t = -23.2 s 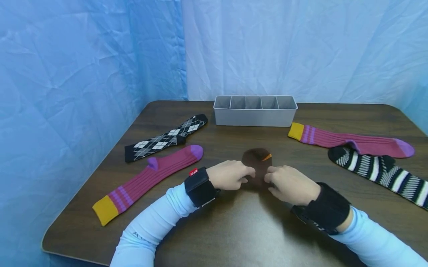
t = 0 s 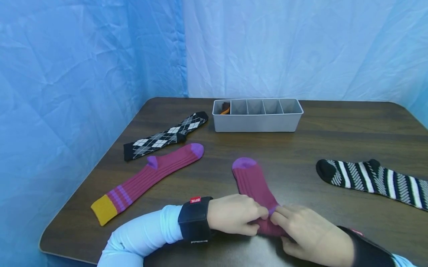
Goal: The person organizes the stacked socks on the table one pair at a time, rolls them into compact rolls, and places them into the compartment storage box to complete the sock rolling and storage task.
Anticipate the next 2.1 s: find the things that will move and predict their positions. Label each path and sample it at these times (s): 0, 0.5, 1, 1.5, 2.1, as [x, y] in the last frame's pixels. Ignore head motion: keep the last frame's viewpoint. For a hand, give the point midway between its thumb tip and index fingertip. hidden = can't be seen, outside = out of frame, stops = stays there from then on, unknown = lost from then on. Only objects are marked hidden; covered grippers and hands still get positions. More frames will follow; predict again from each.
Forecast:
left hand: [256, 225] [262, 220] stops
right hand: [275, 233] [276, 226] [276, 217] [278, 224] [279, 223]

